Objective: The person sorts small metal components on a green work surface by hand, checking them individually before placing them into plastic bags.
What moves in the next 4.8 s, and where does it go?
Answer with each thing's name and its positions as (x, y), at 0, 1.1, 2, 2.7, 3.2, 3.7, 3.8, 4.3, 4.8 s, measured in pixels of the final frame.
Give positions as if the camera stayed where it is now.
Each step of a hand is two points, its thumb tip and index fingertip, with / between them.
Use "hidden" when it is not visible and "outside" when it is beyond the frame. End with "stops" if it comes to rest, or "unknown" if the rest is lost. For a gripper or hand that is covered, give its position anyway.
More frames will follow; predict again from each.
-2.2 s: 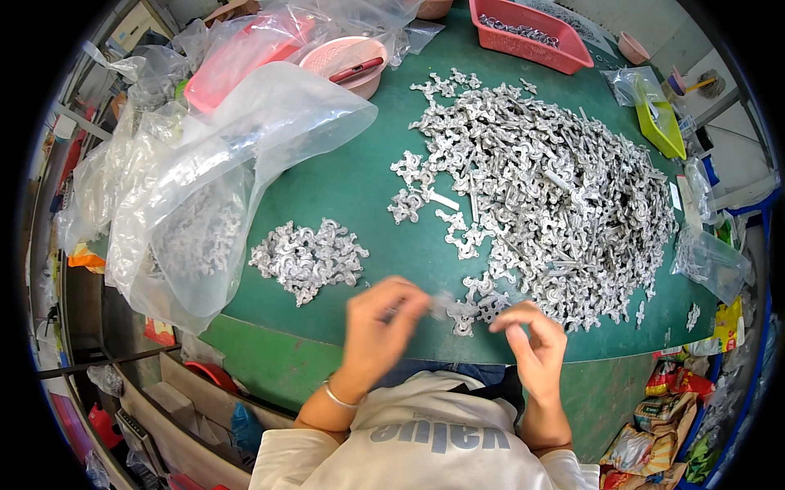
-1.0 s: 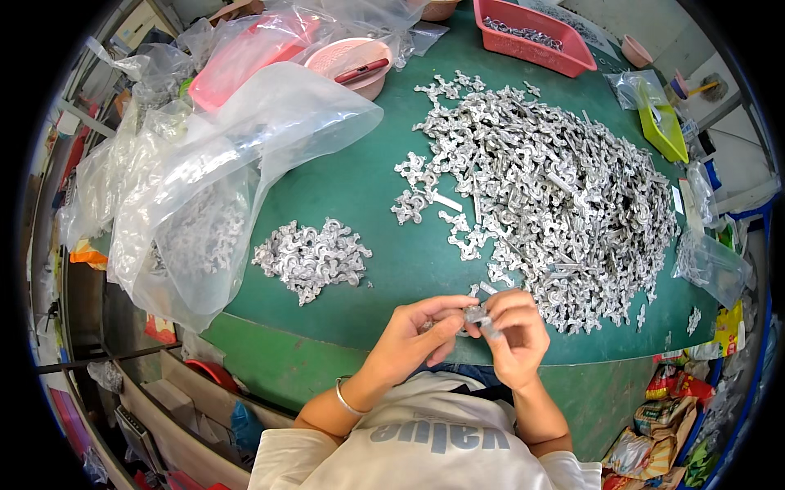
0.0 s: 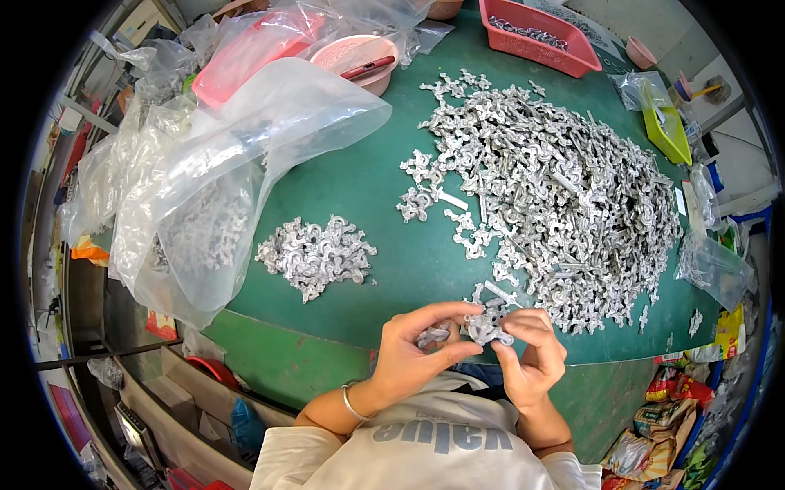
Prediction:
empty clear plastic bag: (273, 138) (273, 138) (273, 138) (256, 144) (275, 176) stops
small handful of metal pieces: (433, 336) (345, 286) (436, 324) (212, 223) (330, 322) (437, 314) (438, 312) (431, 337) (429, 334)
grey metal casting: (487, 326) (392, 272) hidden hidden hidden hidden hidden hidden hidden
grey metal casting: hidden (508, 307) (487, 310) hidden hidden hidden hidden hidden hidden
grey metal casting: hidden hidden hidden hidden (479, 241) (477, 278) (476, 282) (484, 311) (488, 327)
left hand: (474, 344)/(476, 307) (371, 267)/(376, 270) (472, 325)/(475, 304) (223, 200)/(213, 186) (357, 281)/(358, 263) (468, 313)/(460, 276) (471, 309)/(459, 274) (467, 320)/(473, 294) (468, 334)/(471, 314)
right hand: (490, 340)/(507, 329) (516, 314)/(516, 303) (501, 316)/(495, 299) (484, 309)/(482, 295) (473, 261)/(480, 246) (492, 273)/(479, 268) (492, 284)/(479, 277) (512, 307)/(501, 298) (509, 335)/(510, 320)

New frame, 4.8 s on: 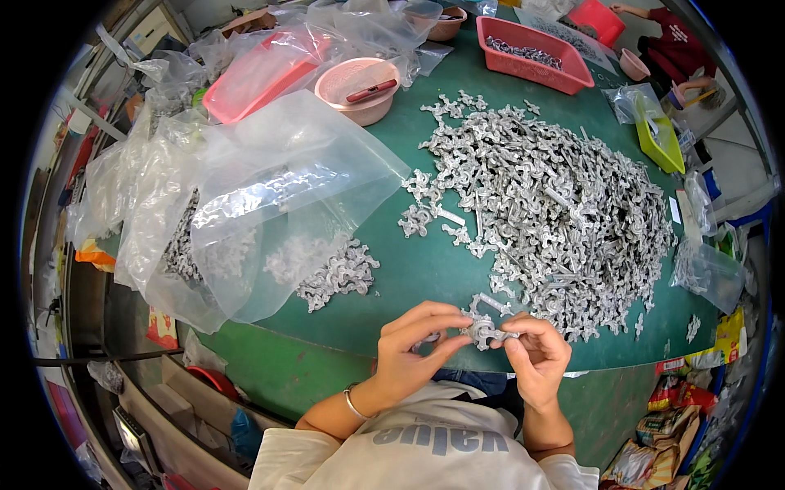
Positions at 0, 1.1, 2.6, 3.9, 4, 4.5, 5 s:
small handful of metal pieces: (428, 339) (325, 288) (406, 328) (363, 306) (382, 311) (404, 326) (400, 325)
grey metal casting: (416, 218) (413, 218) (452, 320) hidden hidden hidden hidden
grey metal casting: hidden hidden (403, 221) (431, 262) (439, 285) (457, 320) (454, 318)
left hand: (465, 340)/(467, 320) (335, 275)/(330, 267) (443, 332)/(447, 310) (385, 298)/(383, 273) (414, 307)/(413, 277) (443, 326)/(446, 305) (432, 321)/(435, 302)
right hand: (504, 339)/(504, 325) (431, 238)/(434, 224) (481, 338)/(478, 330) (455, 266)/(454, 275) (466, 285)/(462, 298) (479, 320)/(476, 330) (472, 327)/(475, 326)

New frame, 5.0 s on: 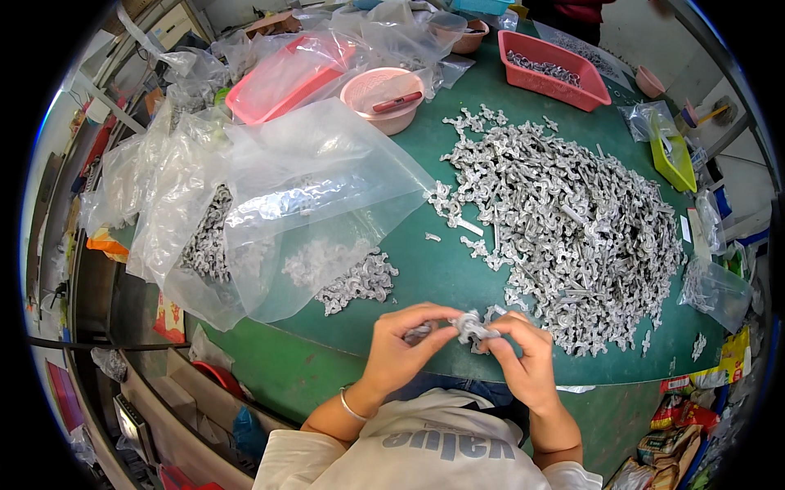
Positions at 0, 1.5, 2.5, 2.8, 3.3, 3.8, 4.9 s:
small handful of metal pieces: (417, 332) (451, 326) (446, 341) (446, 345) (450, 349) (451, 341) (376, 311)
grey metal casting: hidden (490, 325) (496, 336) (499, 343) (503, 354) (502, 354) hidden
left hand: (448, 329)/(453, 312) (484, 328)/(491, 311) (481, 355)/(491, 320) (480, 363)/(490, 326) (486, 366)/(491, 343) (485, 338)/(485, 350) (394, 298)/(394, 288)
right hand: (487, 337)/(489, 337) (509, 320)/(487, 331) (511, 345)/(501, 336) (504, 363)/(504, 341) (514, 366)/(508, 357) (535, 352)/(503, 381) (527, 288)/(535, 278)

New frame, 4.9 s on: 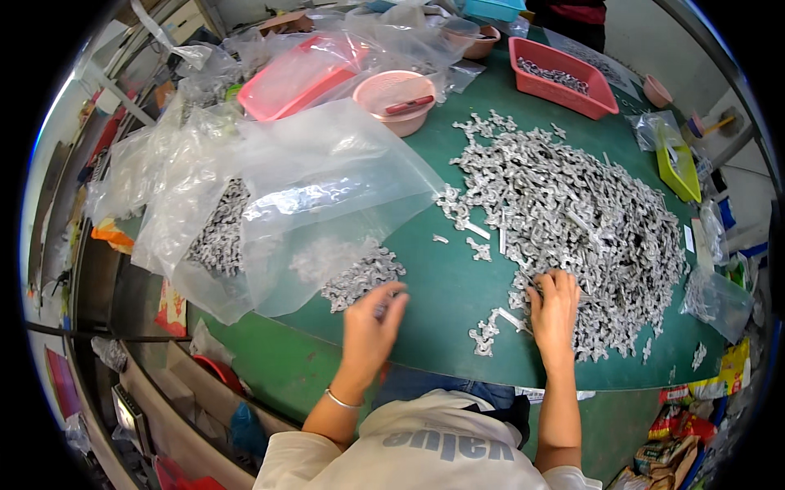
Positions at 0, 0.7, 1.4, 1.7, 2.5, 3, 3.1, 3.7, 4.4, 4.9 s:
small heap of metal parts: (350, 269) (350, 269) (350, 269) (350, 269) (350, 269) (363, 275) (366, 274) (369, 271) (369, 282) (379, 288)
small handful of metal pieces: (381, 310) (482, 355) hidden hidden hidden hidden hidden hidden hidden hidden
left hand: (400, 297)/(400, 287) (462, 307)/(509, 310) (498, 350)/(502, 337) (443, 336)/(447, 324) (346, 296)/(292, 284) (324, 253)/(308, 242) (327, 250)/(310, 240) (358, 258)/(338, 245) (357, 262)/(351, 247) (373, 271)/(358, 248)
right hand: (531, 291)/(538, 282) (479, 370)/(493, 336) (555, 390)/(556, 388) (543, 356)/(543, 353) (534, 375)/(532, 376) (415, 349)/(431, 296) (395, 316)/(416, 267) (392, 248)/(404, 224) (384, 251)/(386, 237) (392, 255)/(393, 246)

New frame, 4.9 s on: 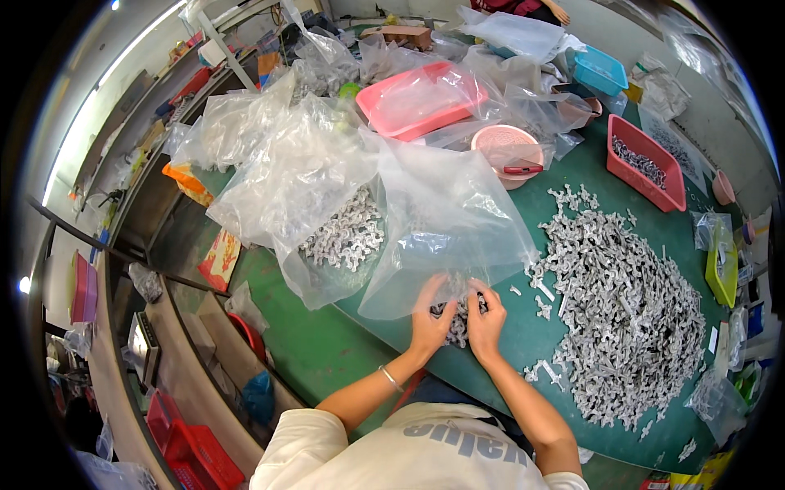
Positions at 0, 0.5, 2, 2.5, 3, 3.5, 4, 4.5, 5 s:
small heap of metal parts: (457, 317) (467, 317) (441, 315) (351, 300) (309, 328) (342, 277) hidden hidden hidden
clear plastic bag of metal parts: (313, 207) (313, 207) (313, 207) (313, 207) (313, 207) (313, 207) (305, 194) (313, 202) (289, 171)
left hand: (454, 301)/(446, 277) (463, 298)/(457, 277) (447, 282)/(431, 245) (360, 271)/(347, 255) (327, 310)/(312, 296) (341, 260)/(331, 249) (296, 213)/(279, 207) (329, 288)/(325, 291) (246, 193)/(272, 203)
right hand: (473, 292)/(474, 284) (484, 290)/(481, 288) (490, 259)/(472, 248) (381, 252)/(370, 252) (341, 288)/(331, 287) (359, 244)/(375, 217) (357, 202)/(367, 187) (399, 211)/(413, 218) (358, 132)/(366, 146)

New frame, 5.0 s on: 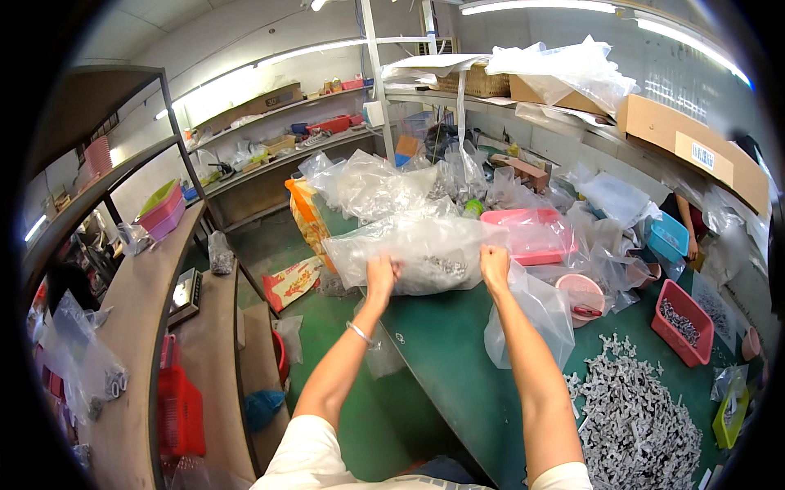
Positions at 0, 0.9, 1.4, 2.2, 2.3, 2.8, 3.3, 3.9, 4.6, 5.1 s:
clear plastic bag of metal parts: (420, 251) (435, 293) (427, 290) stops
thin metal strips: hidden hidden hidden hidden hidden (604, 482) (605, 489) (616, 474) (606, 480) (575, 469)
left hand: (386, 249)/(400, 267) (385, 338)/(399, 353) (515, 450)/(526, 440) (539, 453)/(561, 445) (545, 475)/(569, 469) (528, 473)/(553, 471) (529, 458)/(548, 454) (540, 423)/(551, 420) (558, 440)/(561, 440) (580, 478)/(587, 468)
right hand: (482, 247)/(482, 260) (484, 317)/(480, 330) (564, 474)/(581, 464) outside/(584, 485) outside/(606, 489) outside outside (607, 483)/(612, 485) outside (561, 486)/(570, 486)

